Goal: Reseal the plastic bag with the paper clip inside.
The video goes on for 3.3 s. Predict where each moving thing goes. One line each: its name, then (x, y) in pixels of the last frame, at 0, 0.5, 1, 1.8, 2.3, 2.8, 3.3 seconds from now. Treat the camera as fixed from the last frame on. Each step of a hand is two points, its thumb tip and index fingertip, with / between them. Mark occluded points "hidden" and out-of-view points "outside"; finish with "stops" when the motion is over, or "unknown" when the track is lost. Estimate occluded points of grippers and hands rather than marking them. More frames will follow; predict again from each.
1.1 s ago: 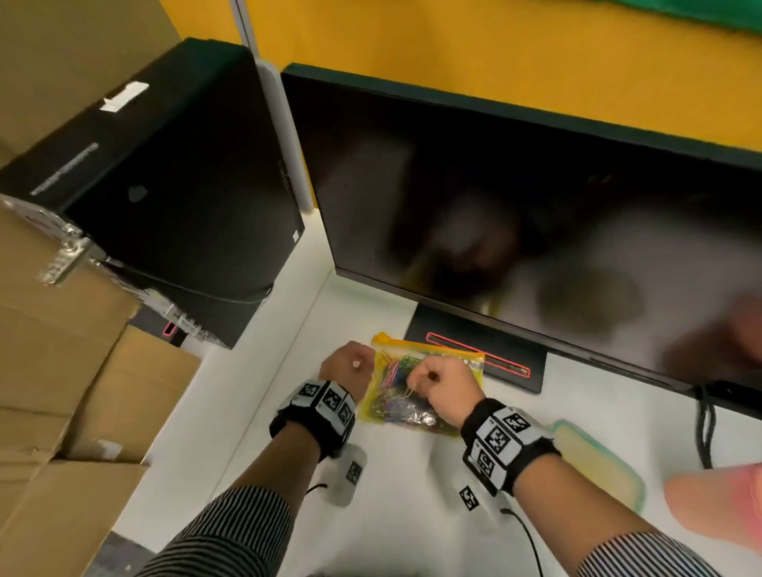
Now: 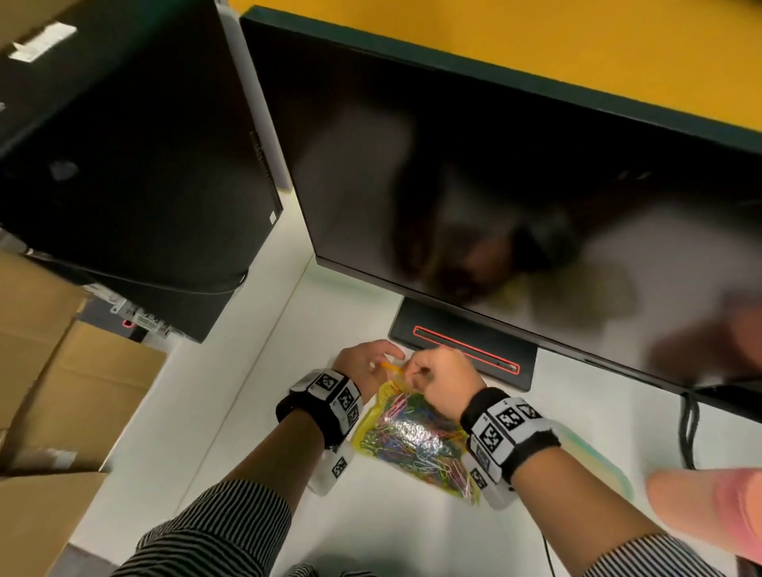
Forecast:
clear zip bag with yellow edges, filled with colorful paper clips: (421, 433) (424, 433) (422, 437) (410, 440) (406, 442) (405, 444) (421, 442)
left hand: (388, 375)/(404, 361) (391, 376)/(400, 370) (389, 374)/(393, 377) (379, 384)/(389, 382) (384, 383)/(391, 383) (386, 381)/(390, 380) (388, 370)/(405, 372)
right hand: (421, 376)/(407, 388) (417, 393)/(407, 401) (411, 391)/(402, 396) (419, 370)/(410, 375) (409, 375)/(402, 374) (415, 378)/(401, 385) (453, 398)/(437, 393)

